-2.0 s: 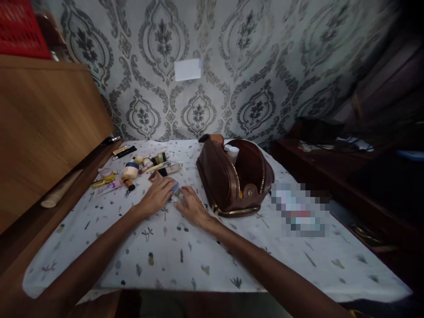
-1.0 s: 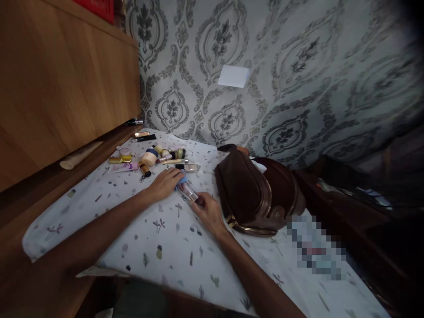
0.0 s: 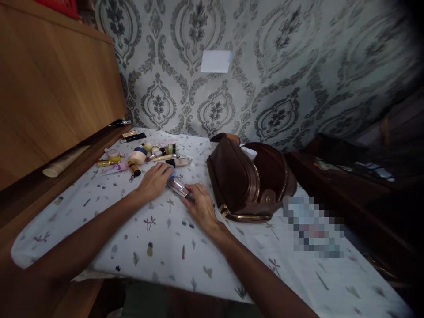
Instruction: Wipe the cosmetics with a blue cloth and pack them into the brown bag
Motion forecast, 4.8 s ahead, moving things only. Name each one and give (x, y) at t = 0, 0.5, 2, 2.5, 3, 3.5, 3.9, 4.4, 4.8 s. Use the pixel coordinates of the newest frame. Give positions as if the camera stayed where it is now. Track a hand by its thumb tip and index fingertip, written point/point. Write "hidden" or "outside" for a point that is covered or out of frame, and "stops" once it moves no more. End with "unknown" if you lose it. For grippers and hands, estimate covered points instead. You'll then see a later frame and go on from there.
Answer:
blue cloth: (172, 178) (178, 180) (183, 180) (182, 182) (178, 180) (181, 181) (178, 184) (175, 186) (180, 187)
rose-gold cosmetic tube: (178, 185) (184, 187) (190, 187) (188, 188) (185, 175) (192, 167) (191, 174) (206, 178) (209, 178)
left hand: (167, 176)/(175, 172) (172, 180)/(182, 175) (179, 186)/(192, 180) (177, 183)/(187, 178) (176, 178)/(181, 173) (184, 178)/(186, 176) (188, 179)/(183, 185) (181, 173)/(183, 173) (186, 185)/(182, 174)
right hand: (184, 197)/(182, 188) (187, 192)/(187, 187) (196, 182)/(194, 190) (193, 183)/(192, 191) (189, 188)/(187, 186) (188, 189)/(185, 176) (186, 191)/(184, 183) (200, 182)/(197, 183) (202, 181)/(197, 179)

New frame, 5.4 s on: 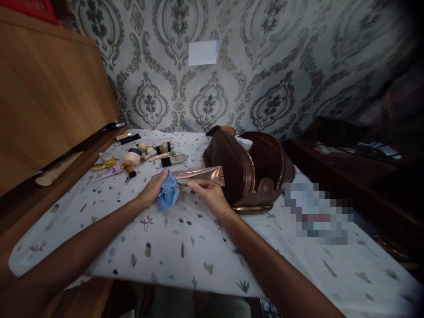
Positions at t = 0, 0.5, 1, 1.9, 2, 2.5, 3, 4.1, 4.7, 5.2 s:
blue cloth: (168, 192) (172, 189) (174, 192) (173, 197) (172, 195) (170, 181) (167, 183) (201, 185) (234, 173) (229, 183)
rose-gold cosmetic tube: (199, 176) (201, 173) (203, 174) (184, 178) (182, 179) (181, 181) (178, 178) (253, 183) (416, 117) (315, 136)
left hand: (168, 168)/(165, 185) (179, 183)/(175, 177) (183, 192)/(175, 185) (183, 191)/(176, 190) (182, 188)/(174, 185) (173, 175)/(169, 170) (176, 174)/(170, 167) (215, 160)/(206, 162) (245, 143)/(239, 144) (238, 168)/(235, 153)
right hand: (187, 182)/(186, 185) (192, 176)/(192, 176) (185, 183)/(184, 184) (183, 186)/(176, 188) (183, 188)/(175, 190) (179, 196)/(180, 176) (183, 200)/(175, 177) (267, 211)/(254, 175) (396, 133)/(382, 130) (294, 134)/(304, 136)

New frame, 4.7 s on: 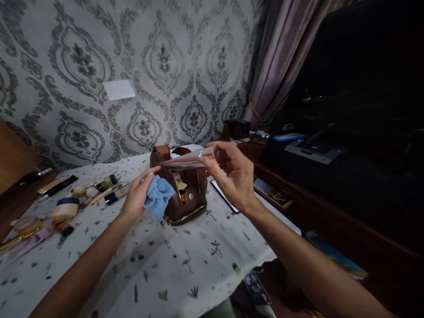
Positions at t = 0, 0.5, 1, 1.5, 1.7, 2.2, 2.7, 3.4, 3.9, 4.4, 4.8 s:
blue cloth: (158, 196) (159, 205) stops
rose-gold cosmetic tube: (185, 161) (193, 157) (186, 162) (184, 167) (184, 166) (182, 162) stops
left hand: (155, 171)/(160, 168) (160, 190)/(161, 175) (160, 191)/(161, 176) stops
right hand: (202, 159)/(205, 153) (188, 153)/(195, 153) (180, 157)/(185, 153) (179, 158)/(184, 159) (179, 159)/(183, 159) (181, 158)/(182, 152) (179, 185)/(173, 186) (176, 186)/(170, 184) (183, 158)/(176, 155) (180, 185)/(183, 188) (195, 219)/(182, 207)

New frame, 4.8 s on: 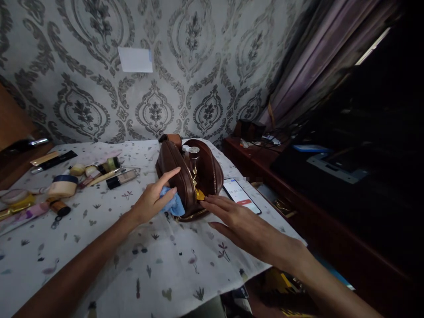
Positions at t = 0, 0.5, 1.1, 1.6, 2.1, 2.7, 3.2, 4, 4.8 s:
blue cloth: (174, 202) (171, 203) (106, 202) (75, 187) (65, 194) (83, 195) (100, 194) (44, 182) (53, 173)
square gold compact with black circle: (45, 158) (45, 158) (45, 158) (45, 158) (45, 158) (45, 158) (45, 158) (46, 157) (56, 161)
round cream jar with navy band: (63, 186) (63, 186) (63, 186) (56, 187) (49, 187) (83, 180) (103, 181) stops
left hand: (175, 188)/(178, 169) (172, 192)/(172, 168) (101, 189)/(104, 180) (69, 188)/(69, 176) (48, 183)/(52, 175) (69, 183)/(77, 178) (91, 187)/(96, 179) (47, 167)/(41, 157) (52, 166)/(43, 157)
right hand: (212, 221)/(199, 206) (197, 212)/(189, 208) (133, 227)/(128, 229) (116, 231)/(113, 234) stops

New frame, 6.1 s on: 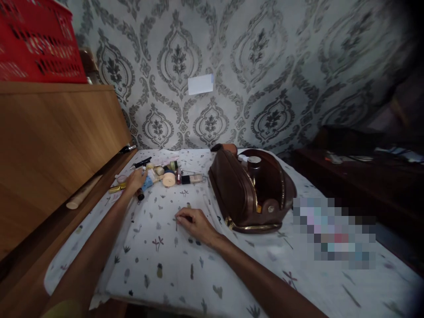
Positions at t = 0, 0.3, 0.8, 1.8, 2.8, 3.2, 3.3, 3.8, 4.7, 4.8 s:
blue cloth: (146, 183) (151, 190) (155, 194) (172, 204) (174, 208) (174, 211) (174, 210) (171, 207) (187, 207) (178, 207)
square gold compact with black circle: (152, 176) (156, 176) (160, 201) (187, 216) (195, 208) stops
left hand: (146, 172)/(145, 171) (150, 177)/(155, 176) (154, 180)/(154, 179) (178, 198)/(174, 190) (182, 200)/(178, 199) (182, 200)/(179, 200) (181, 199)/(179, 198) (179, 199)/(178, 191) (182, 204)/(187, 202) (180, 201)/(183, 200)
right hand: (179, 219)/(174, 221) (179, 219)/(175, 221) (178, 219)/(175, 221) (177, 225)/(182, 199) (182, 214)/(192, 194) (185, 213)/(191, 193) (185, 215)/(188, 195) (187, 211)/(196, 187) (189, 212)/(185, 200) (189, 211)/(187, 198)

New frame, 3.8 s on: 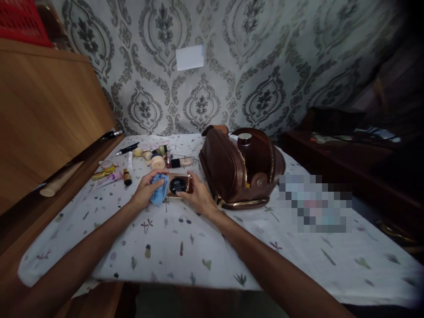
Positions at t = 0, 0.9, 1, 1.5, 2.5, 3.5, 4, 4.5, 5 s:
blue cloth: (159, 188) (174, 186) (166, 186) (159, 190) (165, 180) (165, 188) (166, 187) (164, 185) (167, 189)
square gold compact with black circle: (179, 185) (181, 184) (180, 184) (177, 185) (181, 181) (179, 183) (182, 179) (180, 189) (188, 181)
left hand: (166, 179)/(166, 172) (170, 182)/(175, 181) (167, 180)/(171, 180) (161, 177)/(163, 180) (166, 177)/(166, 172) (167, 175)/(168, 178) (169, 172)/(169, 178) (168, 169)/(169, 174) (174, 175)/(175, 178)
right hand: (176, 192)/(186, 168) (177, 192)/(173, 179) (178, 191)/(175, 178) (179, 193)/(178, 172) (182, 189)/(183, 171) (180, 191)/(177, 180) (182, 181)/(186, 177) (175, 190)/(180, 177) (184, 177)/(190, 173)

